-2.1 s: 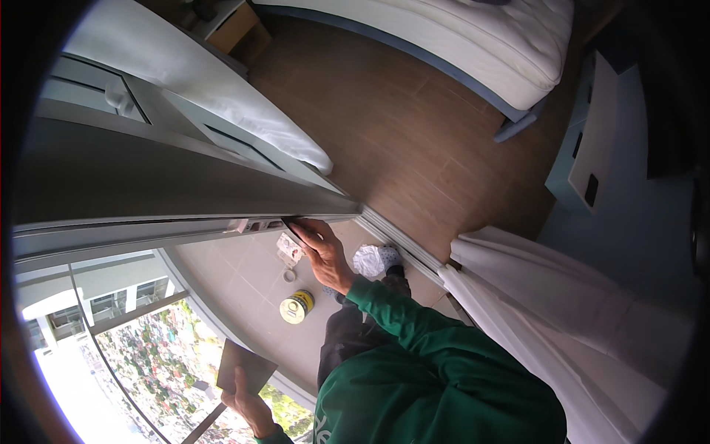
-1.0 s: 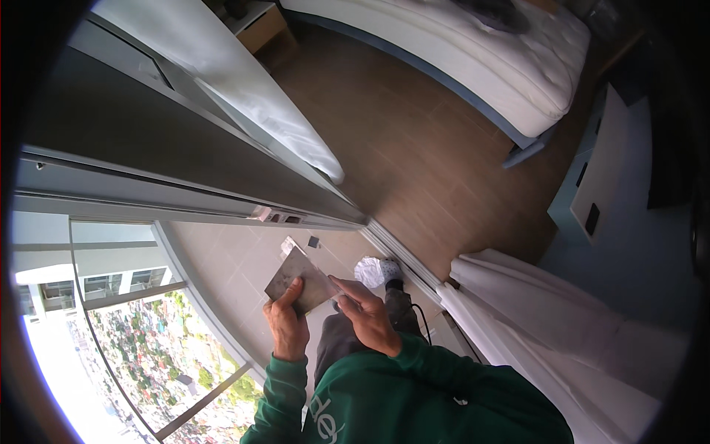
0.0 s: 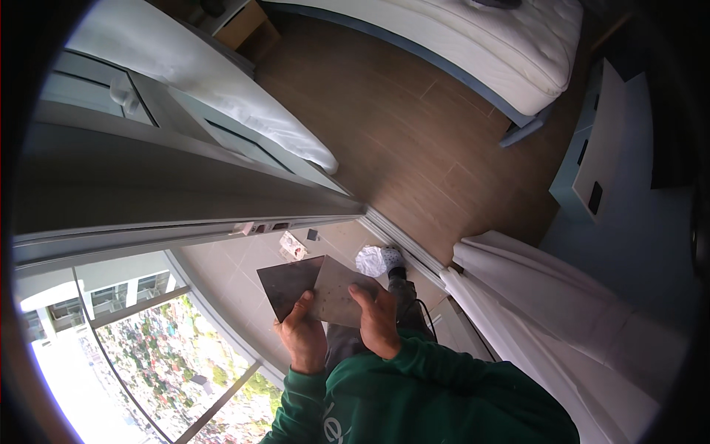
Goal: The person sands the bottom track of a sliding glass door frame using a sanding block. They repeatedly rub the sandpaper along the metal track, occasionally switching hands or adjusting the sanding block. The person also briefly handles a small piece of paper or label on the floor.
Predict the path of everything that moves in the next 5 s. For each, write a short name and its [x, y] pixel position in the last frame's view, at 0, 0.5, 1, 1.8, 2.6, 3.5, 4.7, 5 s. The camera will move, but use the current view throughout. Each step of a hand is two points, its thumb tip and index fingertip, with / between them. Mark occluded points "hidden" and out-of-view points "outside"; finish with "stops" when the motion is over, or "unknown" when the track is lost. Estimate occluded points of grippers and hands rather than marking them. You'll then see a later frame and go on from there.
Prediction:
rectangular steel scraper blade: [290, 286] [296, 299] [271, 308] [266, 297] [260, 333] [261, 342] [268, 345] [272, 339]
rectangular steel scraper blade: [343, 293] [340, 298] [343, 288] [328, 306] [317, 243] [304, 233] [310, 228] [342, 241]
left hand: [307, 296]/[295, 280] [310, 309]/[305, 297] [267, 308]/[273, 300] [273, 302]/[271, 294] [264, 335]/[259, 328] [265, 344]/[260, 336] [271, 348]/[264, 339] [276, 342]/[272, 335]
right hand: [353, 287]/[348, 282] [346, 288]/[344, 286] [337, 302]/[323, 284] [338, 298]/[330, 289] [330, 254]/[319, 238] [312, 243]/[302, 227] [317, 239]/[307, 225] [341, 248]/[330, 236]

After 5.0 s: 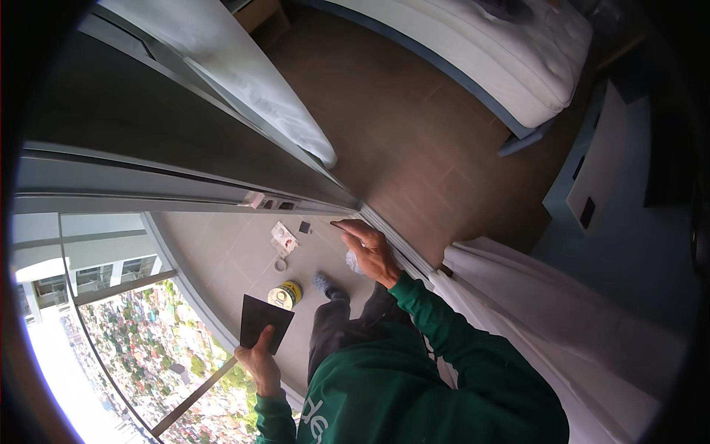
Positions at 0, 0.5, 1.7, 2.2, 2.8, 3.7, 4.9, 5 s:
rectangular steel scraper blade: [265, 324] [268, 323] [267, 291] [243, 322] [247, 327] [294, 274] [259, 314] [251, 328]
rectangular steel scraper blade: [345, 228] [323, 214] [313, 286] [308, 218] [309, 209] [350, 285] [329, 277] [336, 250]
left hand: [269, 327]/[265, 320] [272, 327]/[267, 319] [260, 296]/[270, 286] [254, 331]/[244, 321] [262, 341]/[247, 325] [292, 275]/[295, 268] [262, 317]/[259, 308] [252, 329]/[247, 318]
right hand: [343, 235]/[333, 222] [325, 224]/[320, 209] [333, 309]/[313, 296] [318, 232]/[311, 215] [319, 220]/[309, 206] [340, 293]/[333, 275] [338, 278]/[331, 262] [334, 261]/[328, 241]

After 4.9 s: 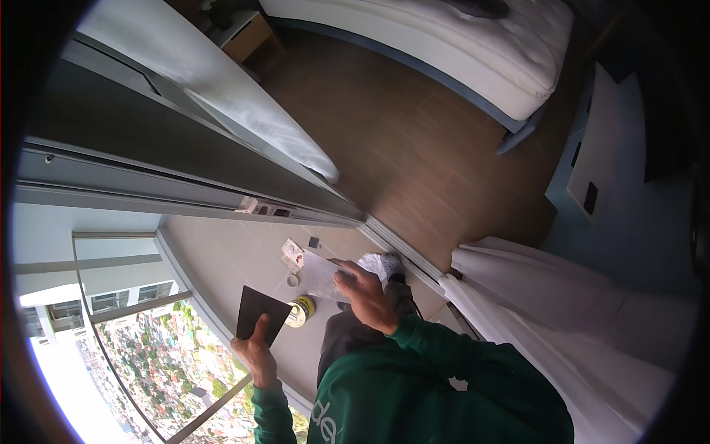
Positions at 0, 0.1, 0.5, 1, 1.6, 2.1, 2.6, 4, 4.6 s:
rectangular steel scraper blade: [262, 315] [256, 330] [261, 347] [261, 344] [266, 338] [270, 344] [269, 320] [237, 315] [223, 316]
rectangular steel scraper blade: [324, 276] [329, 250] [300, 224] [294, 219] [306, 224] [294, 216] [355, 260] [240, 320] [239, 329]
left hand: [265, 317]/[262, 310] [257, 330]/[253, 322] [262, 345]/[256, 338] [261, 342]/[259, 336] [265, 338]/[263, 333] [273, 343]/[266, 342] [262, 324]/[266, 316] [228, 314]/[239, 304] [224, 318]/[224, 305]
right hand: [332, 277]/[326, 263] [327, 261]/[321, 242] [311, 236]/[302, 220] [303, 232]/[294, 216] [317, 238]/[308, 221] [303, 228]/[294, 214] [352, 267]/[342, 258] [246, 336]/[249, 306] [240, 342]/[241, 317]

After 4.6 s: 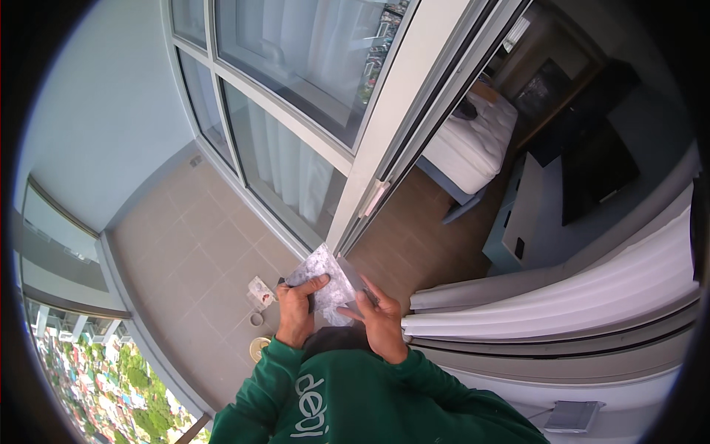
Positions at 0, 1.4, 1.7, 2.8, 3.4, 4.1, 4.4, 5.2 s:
rectangular steel scraper blade: [319, 279] [407, 272] [425, 287] [387, 258] [384, 271] [311, 325] [308, 348] [327, 357]
rectangular steel scraper blade: [355, 282] [430, 282] [415, 250] [411, 273] [410, 276] [403, 243] [409, 228] [386, 204]
left hand: [324, 278]/[322, 267] [416, 277]/[410, 265] [431, 288]/[426, 274] [400, 264]/[392, 265] [396, 279]/[388, 281] [309, 321]/[297, 322] [309, 340]/[285, 350] [329, 348]/[305, 360]
right hand: [358, 292]/[355, 272] [407, 282]/[394, 271] [416, 268]/[398, 266] [421, 263]/[419, 267] [416, 262]/[414, 267] [409, 242]/[401, 237] [404, 230]/[397, 222] [387, 213]/[386, 197]

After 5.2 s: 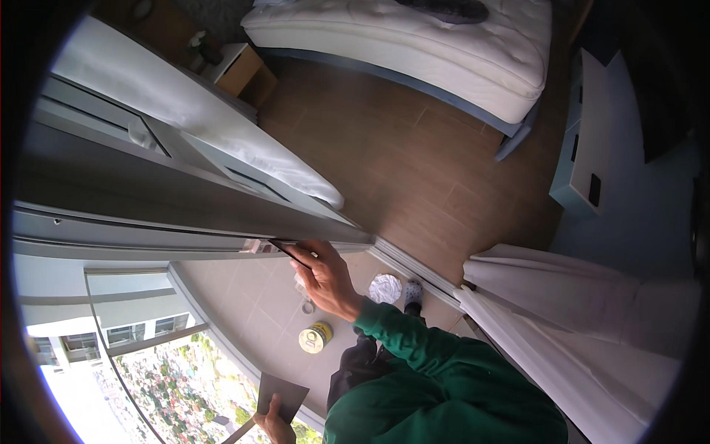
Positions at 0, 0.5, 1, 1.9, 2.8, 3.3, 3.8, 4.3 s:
rectangular steel scraper blade: [281, 398] [284, 399] [284, 397] [282, 384] [279, 317] [288, 319] [286, 336] [258, 335]
rectangular steel scraper blade: [290, 251] [283, 249] [289, 249] [326, 282] [353, 320] [333, 326] [324, 319] [299, 372]
left hand: [273, 395]/[266, 397] [276, 396]/[271, 398] [279, 394]/[273, 392] [274, 384]/[273, 381] [282, 318]/[277, 306] [301, 325]/[298, 321] [307, 345]/[303, 341] [262, 324]/[276, 326]
right hand: [296, 261]/[285, 244] [294, 258]/[281, 247] [298, 258]/[287, 245] [322, 289]/[312, 279] [352, 331]/[342, 316] [339, 313]/[332, 306] [327, 305]/[319, 299] [299, 354]/[291, 352]

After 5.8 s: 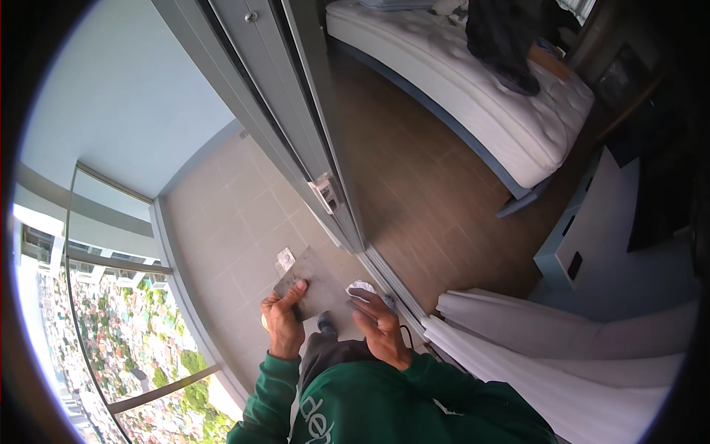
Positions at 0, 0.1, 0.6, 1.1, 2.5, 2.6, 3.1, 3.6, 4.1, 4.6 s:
rectangular steel scraper blade: [307, 284] [307, 282] [315, 280] [281, 305] [279, 347] [279, 344] [280, 353] [263, 335] [230, 350] [221, 351]
rectangular steel scraper blade: [365, 303] [391, 294] [356, 295] [362, 247] [345, 209] [353, 212] [334, 193] [375, 277] [263, 352] [159, 407]
left hand: [303, 283]/[303, 280] [302, 282]/[301, 282] [323, 291]/[319, 292] [277, 306]/[275, 301] [273, 346]/[270, 341] [274, 345]/[271, 340] [275, 353]/[272, 348] [251, 334]/[253, 326] [205, 332]/[225, 336] [196, 344]/[206, 342]
right hand: [356, 306]/[351, 289] [378, 302]/[371, 291] [368, 287]/[360, 281] [371, 251]/[363, 234] [348, 218]/[343, 201] [350, 221]/[347, 204] [341, 211]/[336, 193] [368, 285]/[363, 270] [135, 443]/[141, 437] [152, 432]/[152, 424]

